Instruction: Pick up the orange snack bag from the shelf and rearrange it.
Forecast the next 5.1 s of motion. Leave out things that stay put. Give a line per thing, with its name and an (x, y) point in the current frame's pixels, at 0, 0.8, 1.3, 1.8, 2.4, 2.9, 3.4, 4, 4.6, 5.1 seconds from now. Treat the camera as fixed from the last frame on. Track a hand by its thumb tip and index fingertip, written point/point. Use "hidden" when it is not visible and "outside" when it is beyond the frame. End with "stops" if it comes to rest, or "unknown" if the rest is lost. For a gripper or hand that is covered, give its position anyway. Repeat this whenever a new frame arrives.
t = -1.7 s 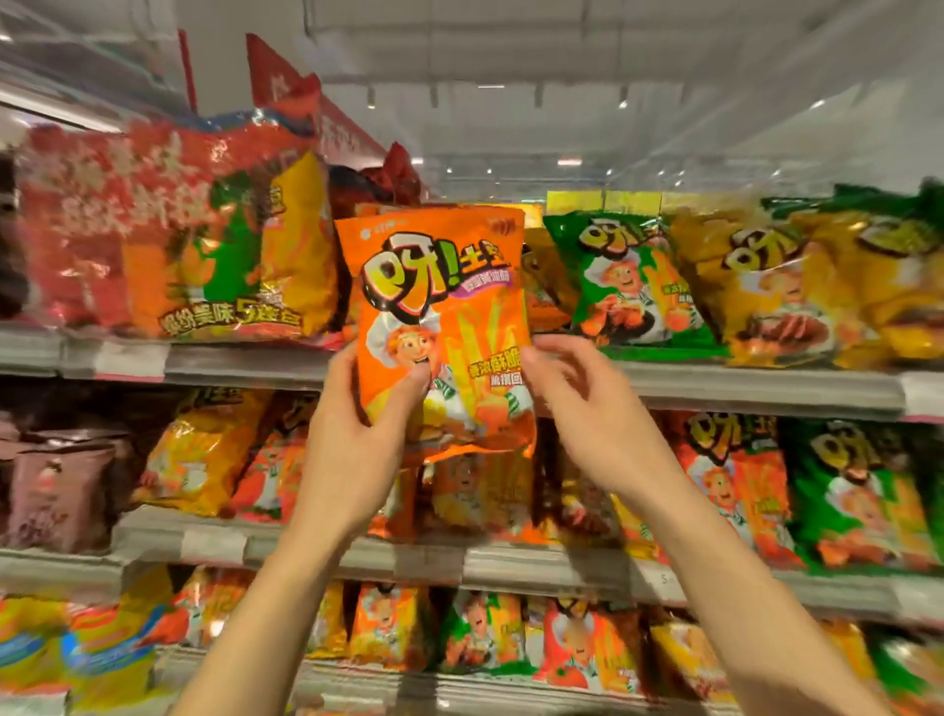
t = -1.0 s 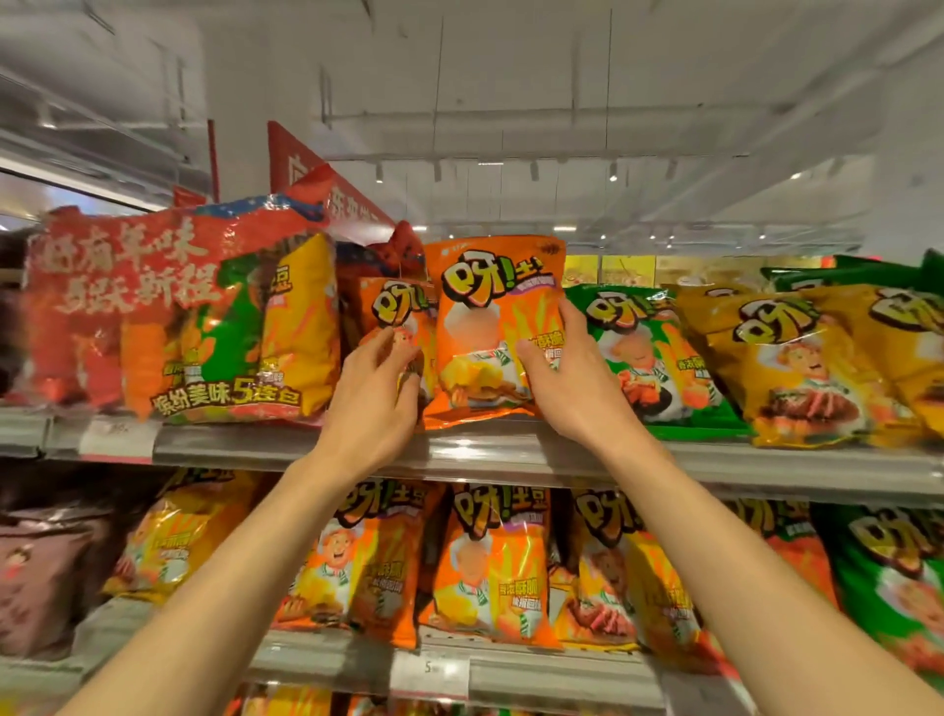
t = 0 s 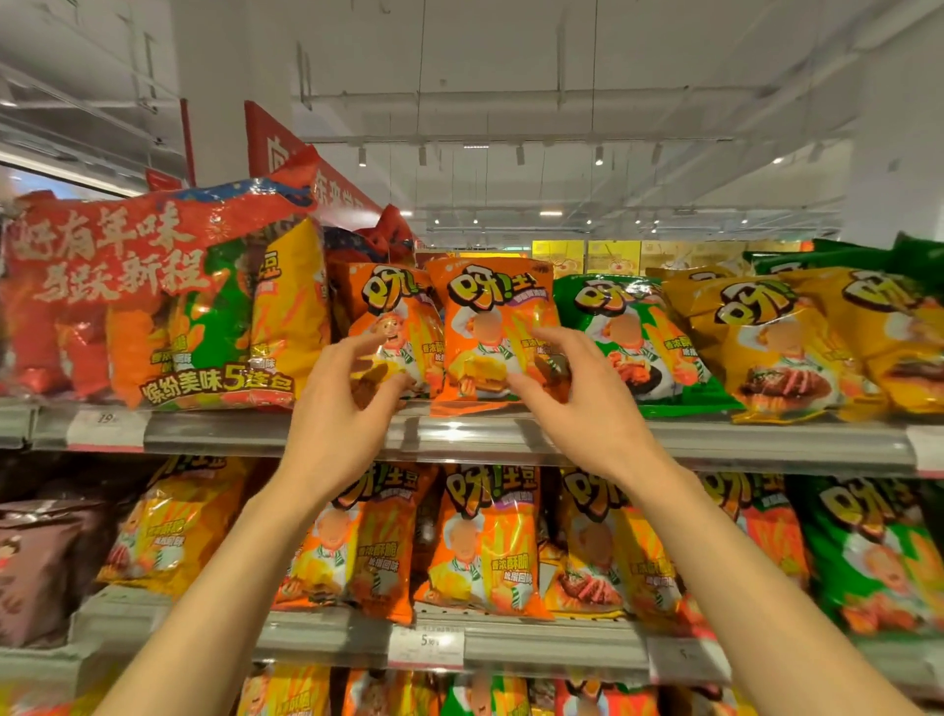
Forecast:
yellow potato snack bag: (885, 340) (885, 340) (885, 340) (885, 340) (866, 334) (879, 288) (712, 280) (522, 299) (492, 295) (587, 302)
green potato snack bag with chef: (634, 344) (634, 344) (634, 344) (634, 344) (634, 344) (634, 344) (634, 344) (638, 341) (654, 320) (808, 275)
left hand: (403, 371)/(389, 334) (617, 515)/(591, 493) (844, 428)/(806, 417) (837, 364)/(787, 322) (822, 350)/(777, 317) (836, 299)/(841, 301) (819, 247)/(734, 270) (577, 302)/(537, 297) (534, 292)/(500, 295) (637, 307)/(582, 278)
right hand: (512, 372)/(529, 325) (888, 530)/(875, 514) outside (928, 361)/outside (930, 343)/outside outside (878, 250)/(812, 240) (636, 319)/(650, 301) (666, 295)/(689, 267) (845, 250)/(848, 226)

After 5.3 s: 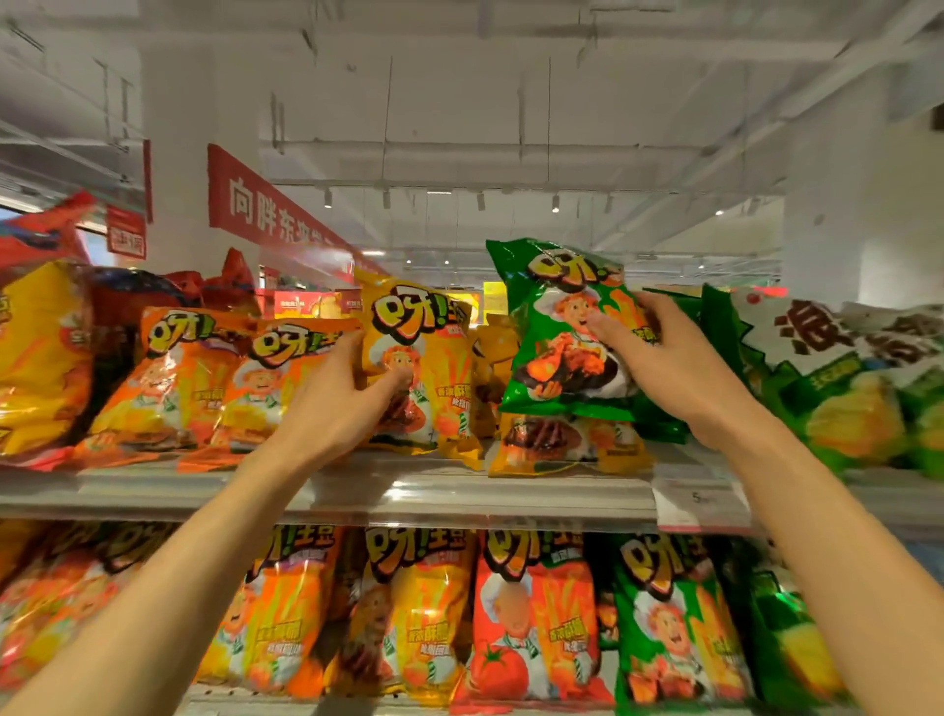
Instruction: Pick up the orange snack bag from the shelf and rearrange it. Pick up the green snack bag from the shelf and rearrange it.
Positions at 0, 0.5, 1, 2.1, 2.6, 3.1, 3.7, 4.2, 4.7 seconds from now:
yellow potato snack bag: (417, 366) (429, 385) (398, 382) stops
green potato snack bag with chef: (575, 332) (576, 343) (673, 369) (690, 397) stops
left hand: (407, 363)/(378, 331) (412, 382)/(391, 347) (540, 397)/(508, 366) (570, 413)/(548, 384) (625, 654)/(608, 634) outside outside/(922, 709) outside (888, 403)/(796, 353)
right hand: (590, 310)/(617, 289) (598, 323)/(609, 304) (691, 350)/(697, 326) (717, 425)/(722, 388) (814, 688)/(805, 673) outside outside outside outside

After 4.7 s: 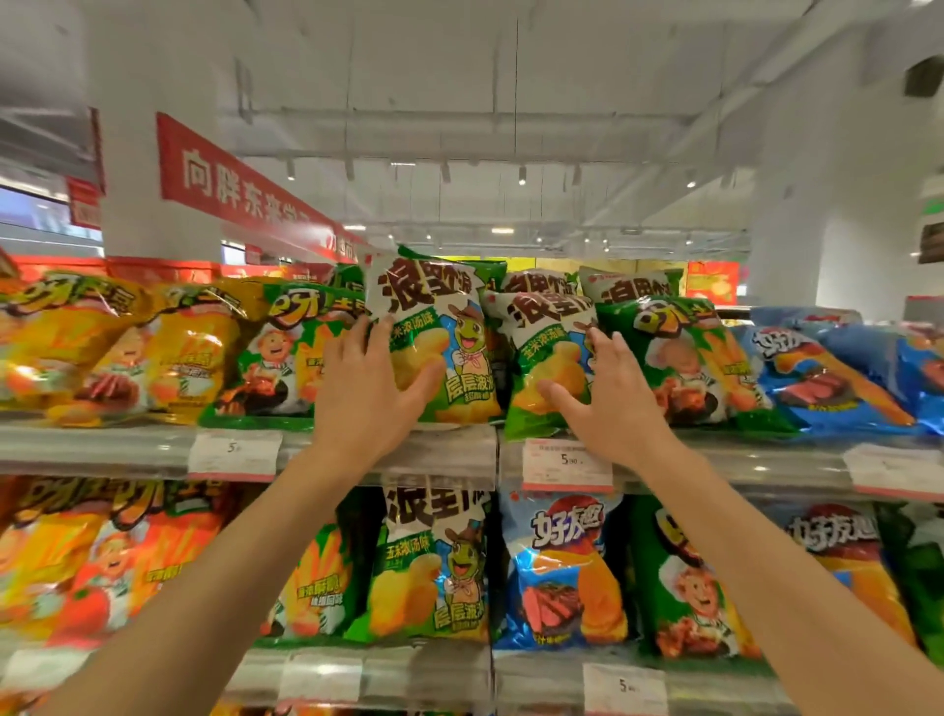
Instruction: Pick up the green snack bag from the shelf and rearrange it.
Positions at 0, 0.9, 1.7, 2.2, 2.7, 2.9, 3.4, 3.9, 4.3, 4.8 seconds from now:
green potato snack bag with chef: (681, 365) (676, 364) (622, 305) (423, 302) (322, 293) (294, 307) (252, 297) (403, 316) (444, 342) (447, 344)
green and white corn chip bag: (432, 340) (432, 340) (432, 340) (435, 342) (437, 344) (429, 341) (420, 293) (603, 296) (676, 351) (653, 347)
left hand: (440, 358)/(386, 311) (433, 358)/(395, 316) (408, 335)/(385, 308) (356, 262)/(395, 282) (297, 289)/(288, 283) (263, 304)/(263, 298) (211, 295)/(221, 308) (383, 307)/(341, 277) (433, 334)/(395, 289) (459, 355)/(406, 291)
right hand: (538, 382)/(593, 328) (646, 364)/(720, 319) (615, 283)/(659, 258) (452, 256)/(458, 228) (440, 284)/(469, 259) (403, 337)/(472, 297) (405, 276)/(466, 241) (613, 271)/(659, 241) (699, 326)/(726, 311) (674, 343)/(693, 313)

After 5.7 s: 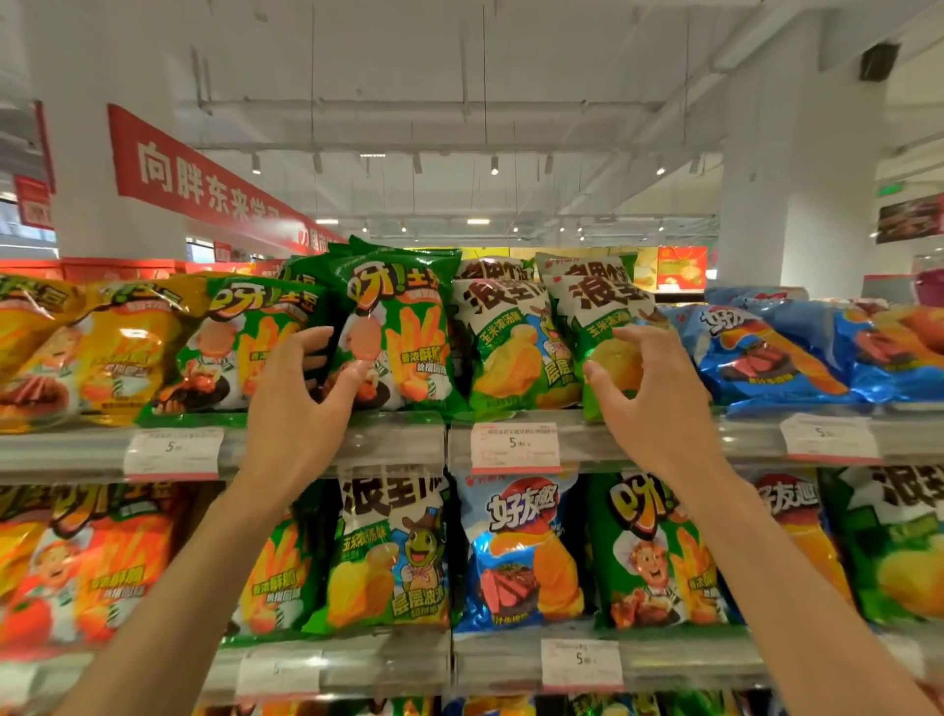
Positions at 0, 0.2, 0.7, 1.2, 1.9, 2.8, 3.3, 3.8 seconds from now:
left hand: (360, 359)/(329, 325) (346, 425)/(329, 398) outside outside outside outside outside outside
right hand: (587, 364)/(616, 327) (587, 426)/(593, 410) (500, 702)/(493, 698) outside outside outside outside outside

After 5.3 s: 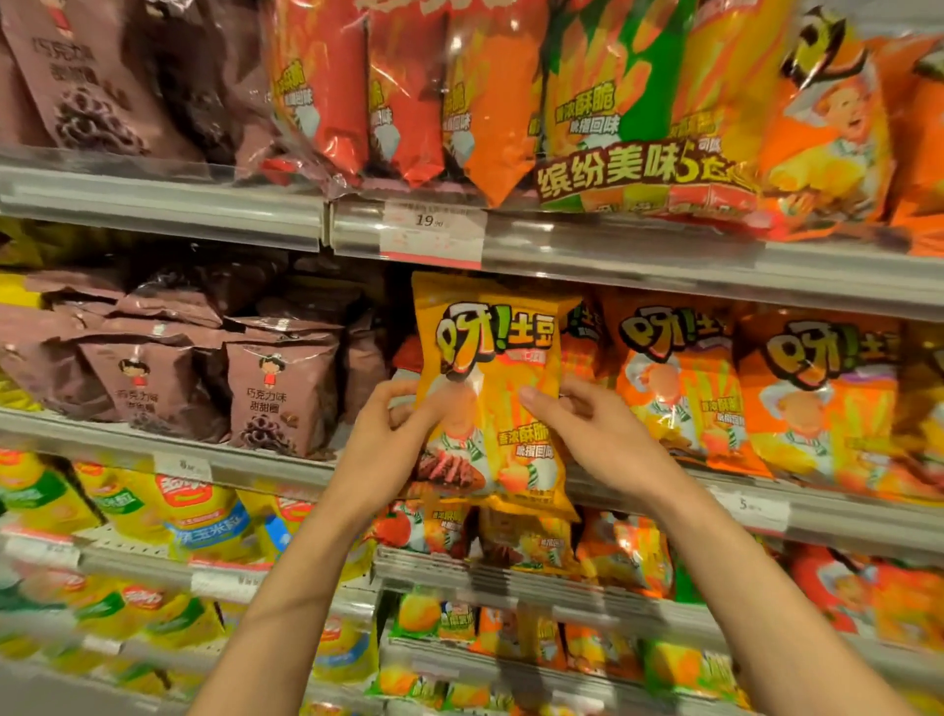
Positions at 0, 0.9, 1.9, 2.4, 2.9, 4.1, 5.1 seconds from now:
yellow potato snack bag: (491, 396) (938, 498) outside outside outside outside outside
red tomato-flavor snack bag: outside outside outside outside outside outside (865, 471)
left hand: (447, 395)/(431, 391) outside/(865, 474) outside outside outside outside (856, 461)/(790, 414)
right hand: (524, 389)/(533, 420) outside outside outside outside outside (923, 483)/(912, 469)

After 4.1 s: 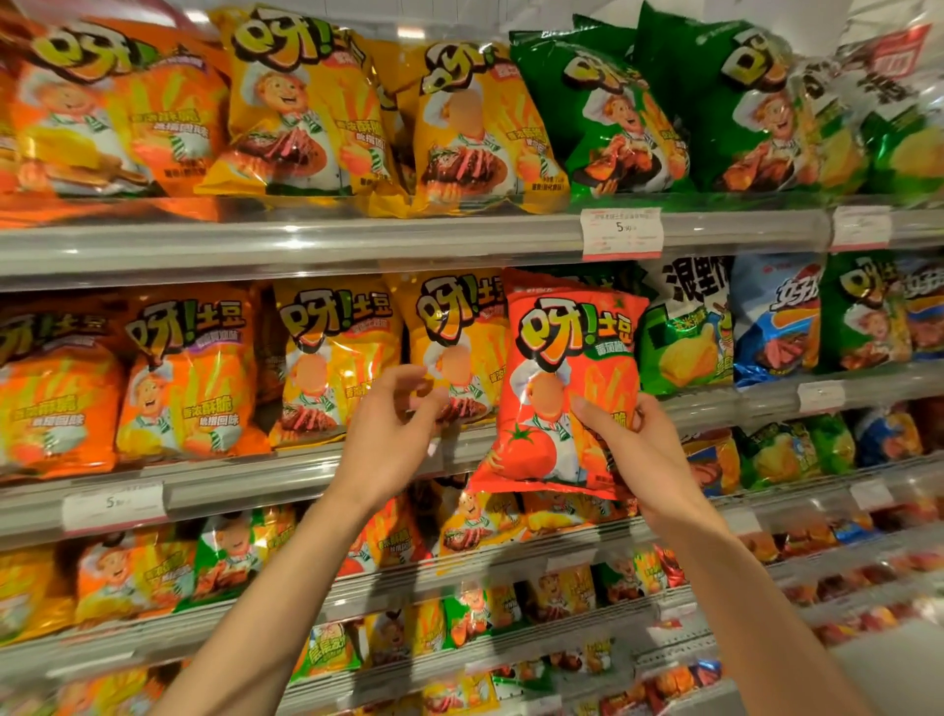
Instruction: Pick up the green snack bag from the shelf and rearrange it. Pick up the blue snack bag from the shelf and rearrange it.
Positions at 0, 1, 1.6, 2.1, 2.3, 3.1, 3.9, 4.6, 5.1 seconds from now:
red tomato-flavor snack bag: (563, 387) (68, 447) outside outside outside outside outside hidden hidden
left hand: (444, 386)/(429, 365) (58, 442)/(57, 405) outside outside outside outside outside (362, 554)/(363, 542) (560, 440)/(558, 433)
right hand: (575, 399)/(598, 384) (135, 444)/(175, 430) outside outside outside outside (117, 576)/(120, 565) (549, 577)/(567, 625) (722, 484)/(706, 487)

